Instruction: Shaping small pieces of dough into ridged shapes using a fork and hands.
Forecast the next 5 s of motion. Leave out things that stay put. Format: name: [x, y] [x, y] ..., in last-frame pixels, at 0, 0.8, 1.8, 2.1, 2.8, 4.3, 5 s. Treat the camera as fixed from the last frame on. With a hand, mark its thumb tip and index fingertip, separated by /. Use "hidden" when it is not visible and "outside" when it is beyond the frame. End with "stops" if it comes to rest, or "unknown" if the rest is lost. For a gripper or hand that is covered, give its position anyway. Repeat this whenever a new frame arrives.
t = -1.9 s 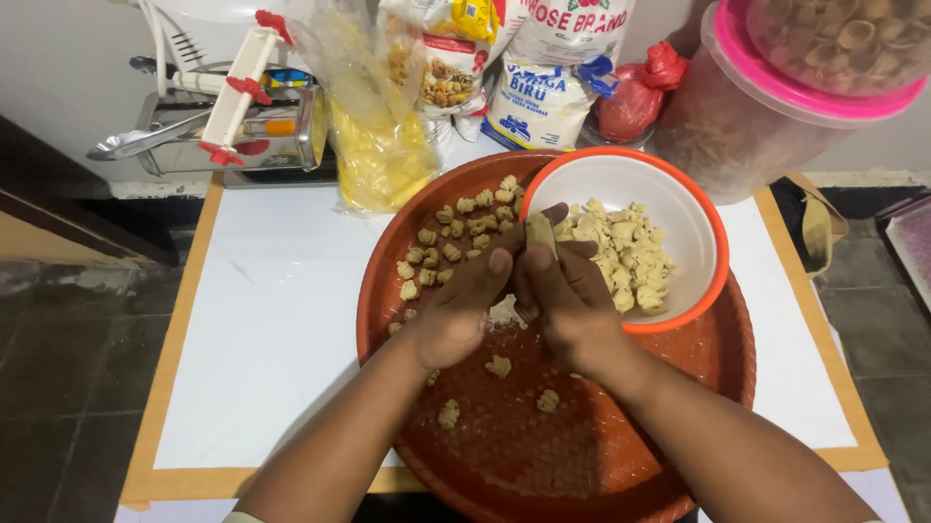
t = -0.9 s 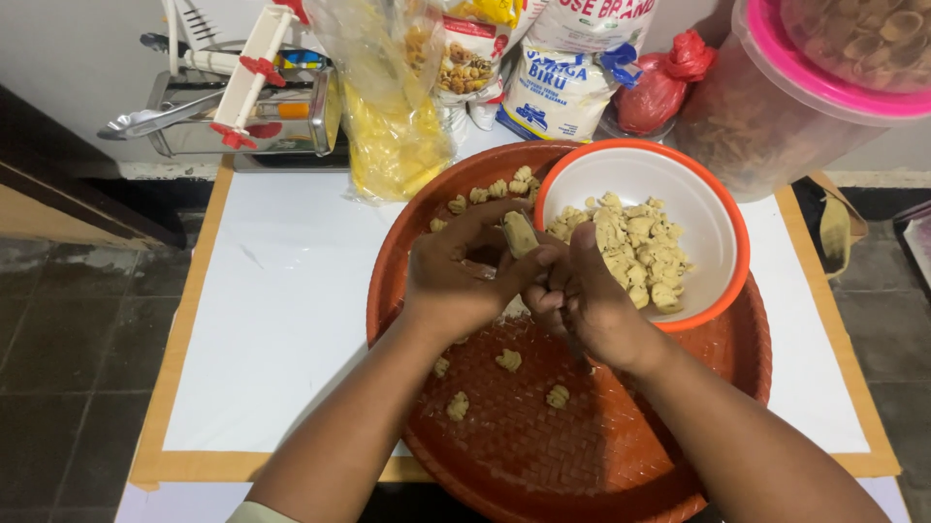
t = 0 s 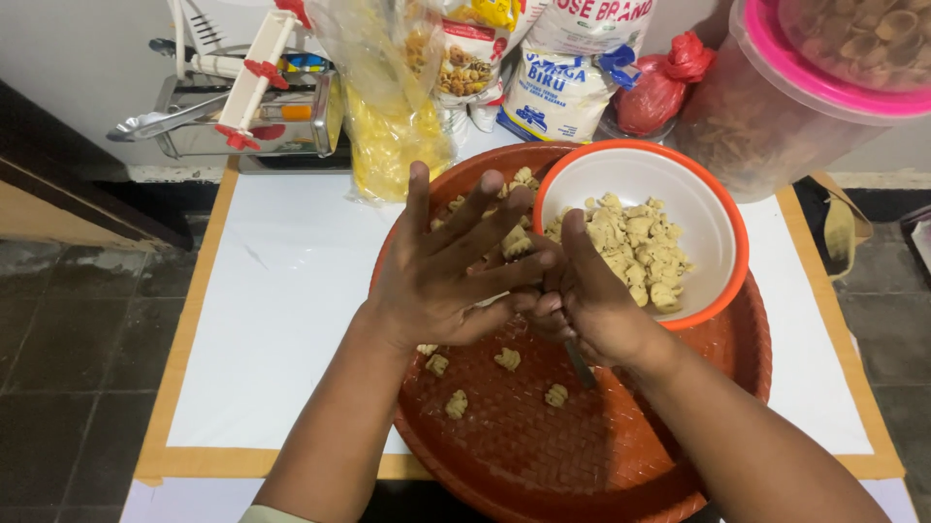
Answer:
metal fork: [553, 317] [540, 305] [535, 301] [533, 300] [538, 295] [524, 288] [518, 286]
small ridged dough piece: [515, 241] hidden hidden hidden [495, 232] [498, 237] [477, 216]
left hand: [531, 293]/[554, 258] [497, 253]/[520, 232] [502, 250]/[507, 234] [498, 238]/[506, 226] [499, 239]/[513, 210] [484, 240]/[521, 239] [492, 240]/[502, 192]
right hand: [579, 209]/[474, 264] [558, 221]/[478, 269] [544, 237]/[470, 251] [551, 233]/[485, 290] [558, 228]/[518, 303] [533, 226]/[521, 319] [531, 227]/[520, 325]

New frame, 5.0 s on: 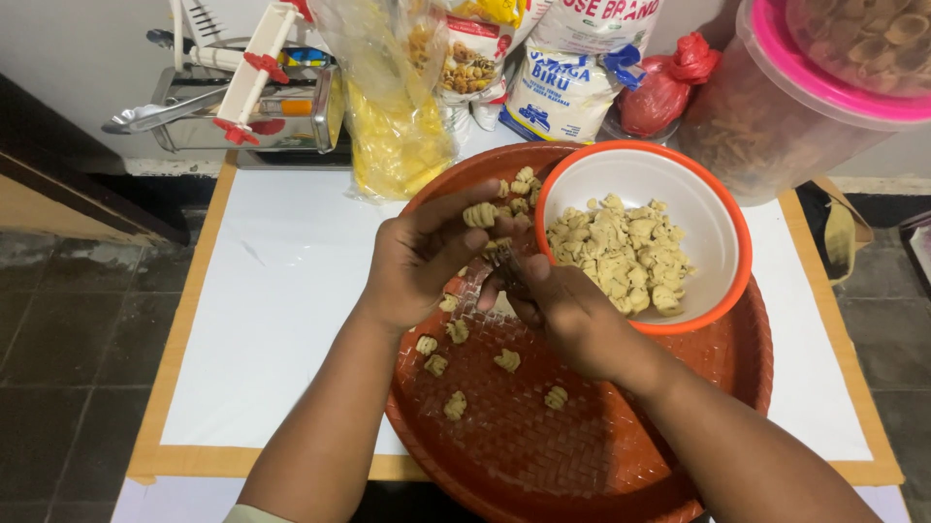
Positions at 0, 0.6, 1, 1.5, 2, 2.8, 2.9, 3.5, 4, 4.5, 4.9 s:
metal fork: [521, 288] [541, 280] [615, 281] [588, 257] [620, 230] [617, 227] [617, 227] [613, 227] [600, 233] [601, 233] [608, 230]
small ridged dough piece: [480, 215] [479, 210] [477, 227] [479, 240] [496, 246] [497, 246] [497, 247] [495, 254] [490, 268] [491, 268] [495, 263]
left hand: [495, 240]/[506, 191] [482, 223]/[484, 186] [476, 241]/[483, 197] [481, 254]/[489, 216] [488, 259]/[484, 230] [488, 253]/[490, 231] [487, 256]/[487, 231] [484, 260]/[487, 238] [477, 268]/[489, 245] [483, 263]/[496, 243] [482, 263]/[502, 243]
right hand: [536, 228]/[522, 327] [563, 247]/[497, 290] [627, 300]/[583, 246] [610, 250]/[572, 218] [569, 229]/[556, 226] [564, 231]/[544, 223] [563, 231]/[543, 222] [550, 234]/[531, 223] [542, 243]/[527, 230] [544, 242]/[529, 227] [549, 236]/[534, 223]

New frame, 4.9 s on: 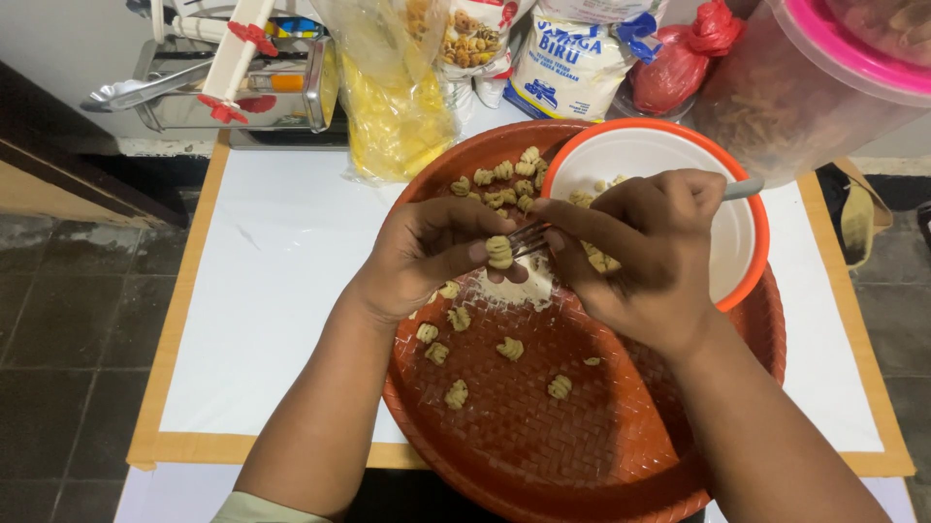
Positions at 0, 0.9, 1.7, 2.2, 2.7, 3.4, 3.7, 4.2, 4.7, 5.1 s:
metal fork: [620, 216] [620, 194] [620, 195] [598, 234] [602, 229] [602, 224] [583, 242] [585, 262] [643, 207] [617, 209]
small ridged dough piece: [499, 251] [520, 240] [492, 232] [526, 231] [536, 228] [542, 217] [520, 252] [481, 331] stops
left hand: [485, 251]/[506, 229] [502, 244]/[502, 218] [470, 233]/[445, 199] [505, 235]/[475, 200] [495, 215]/[488, 195] [517, 243]/[513, 205] [484, 191]/[479, 170] [487, 200]/[489, 194] [525, 269]/[553, 234] [524, 270]/[552, 234]
right hand: [556, 223]/[540, 208] [574, 195]/[565, 189] [578, 191]/[570, 180] [530, 256]/[542, 210] [538, 242]/[544, 211] [545, 232]/[548, 207] [523, 271]/[527, 238] [516, 288]/[511, 228] [656, 196]/[691, 185] [657, 210]/[618, 207]

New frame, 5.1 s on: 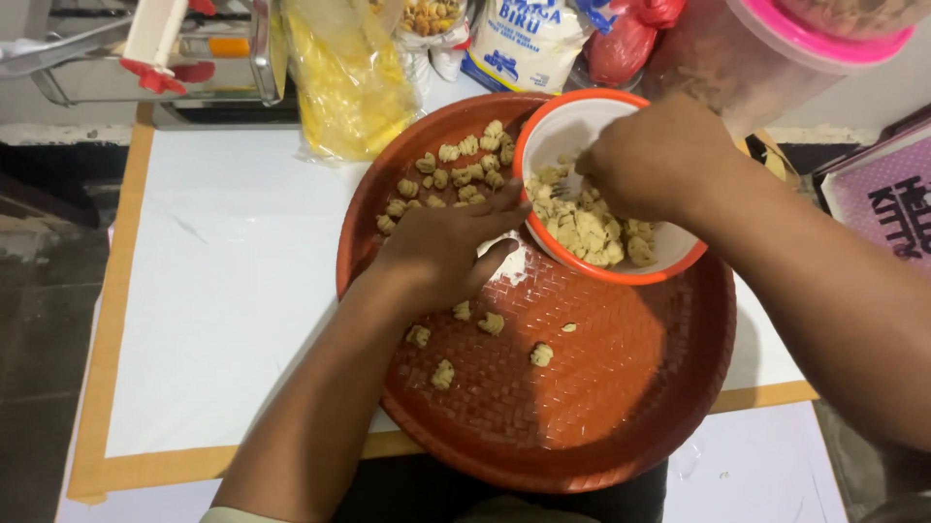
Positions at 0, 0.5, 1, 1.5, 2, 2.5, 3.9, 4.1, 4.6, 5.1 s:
metal fork: [588, 180] [625, 193] [747, 120] [663, 185] [645, 193] [667, 196] [714, 185] [716, 184] [723, 178] [744, 165]
soft lump of dough: hidden [585, 177] [675, 96] [613, 140] [599, 157] [626, 157] [695, 144] [703, 144] [719, 139] [758, 116]
left hand: [505, 245]/[530, 207] [507, 244]/[531, 213] [510, 235]/[528, 210] [613, 177]/[598, 150] [583, 179]/[573, 168] [616, 189]/[597, 171] [614, 201]/[601, 199] [612, 201]/[602, 200] [616, 206]/[604, 201] [603, 208]/[595, 201]
right hand: [627, 178]/[587, 178] [616, 199]/[603, 194] [743, 129]/[727, 104] [660, 186]/[645, 167] [644, 189]/[637, 173] [667, 192]/[662, 169] [711, 180]/[719, 148] [711, 184]/[719, 155] [727, 184]/[731, 159] [749, 177]/[742, 153]

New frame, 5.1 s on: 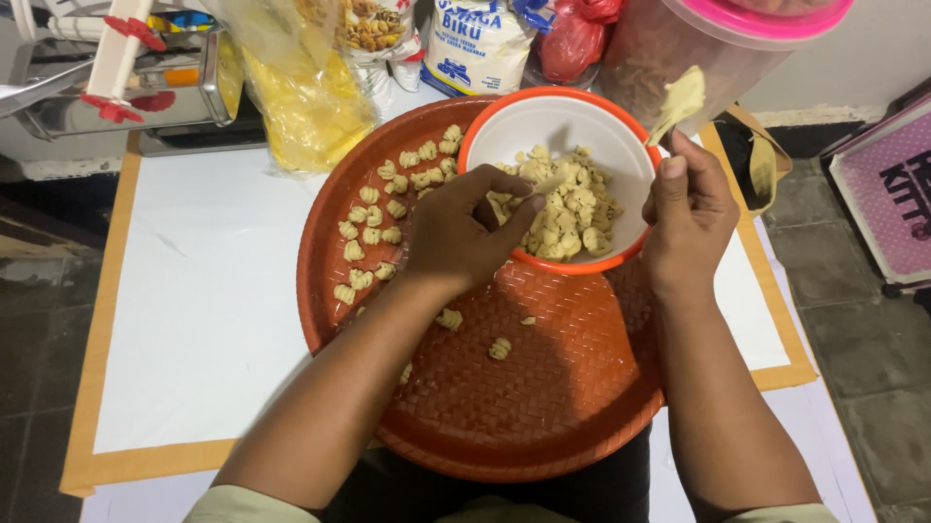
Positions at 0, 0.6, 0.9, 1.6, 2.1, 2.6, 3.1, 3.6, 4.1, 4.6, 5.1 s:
metal fork: [672, 148] [580, 188] [583, 179] [624, 162] [560, 192] [565, 187] [571, 180] [513, 165] [509, 170] [499, 164] [582, 45]
soft lump of dough: [679, 99] [523, 169] [530, 160] [511, 167] [498, 154] [488, 153] [446, 134] [449, 140] [452, 147] [445, 146] hidden
left hand: [529, 199]/[524, 193] [524, 182]/[519, 158] [515, 175]/[525, 161] [500, 165]/[511, 139] [502, 162]/[510, 128] [478, 156]/[486, 125] [473, 141]/[457, 112] [462, 157]/[486, 149] [464, 143]/[488, 156] [465, 136]/[474, 151] [539, 188]/[577, 148]
right hand: [676, 160]/[672, 137] [573, 196]/[583, 169] [583, 189]/[596, 164] [624, 172]/[642, 148] [556, 199]/[565, 175] [558, 195]/[564, 168] [578, 190]/[572, 168] [488, 173]/[478, 150] [506, 175]/[480, 139] [484, 166]/[459, 140] [572, 83]/[580, 36]

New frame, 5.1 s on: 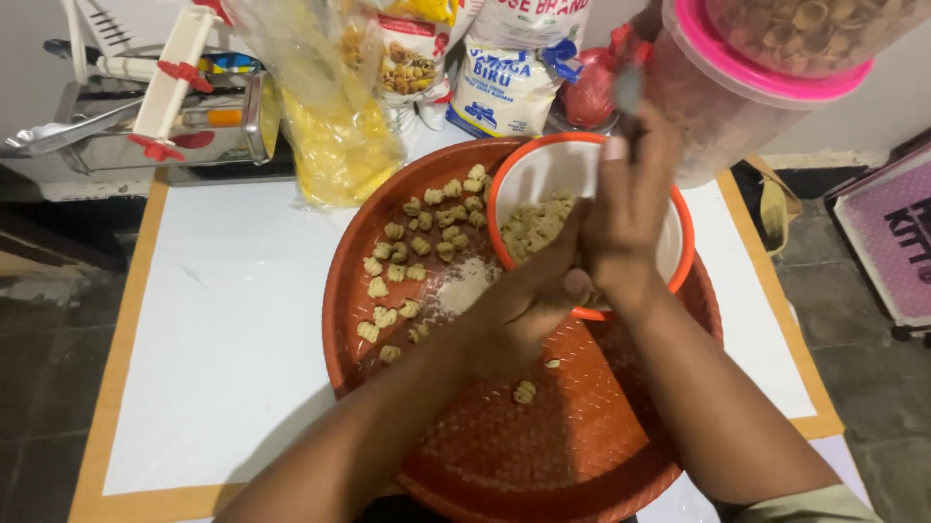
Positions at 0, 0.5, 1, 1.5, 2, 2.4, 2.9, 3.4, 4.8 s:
metal fork: [628, 108] [635, 122] [620, 141] [523, 212] [517, 219] [521, 242] [541, 267] [545, 286] [547, 280]
soft lump of dough: hidden hidden hidden [477, 165] [484, 171] [471, 218] [491, 267] [493, 302] [509, 274]
left hand: [584, 244]/[617, 202] [561, 251]/[623, 197] [564, 251]/[568, 219] [455, 178]/[473, 137] [472, 189]/[478, 146] [509, 237]/[483, 164] [509, 286]/[501, 250] [513, 311]/[522, 293] [509, 292]/[504, 250]
right hand: [619, 144]/[624, 98] [639, 194]/[629, 90] [642, 166]/[614, 126] [538, 216]/[531, 265] [526, 219]/[524, 270] [543, 230]/[528, 265] [545, 249]/[570, 285] [518, 292]/[565, 310] [520, 282]/[546, 310]

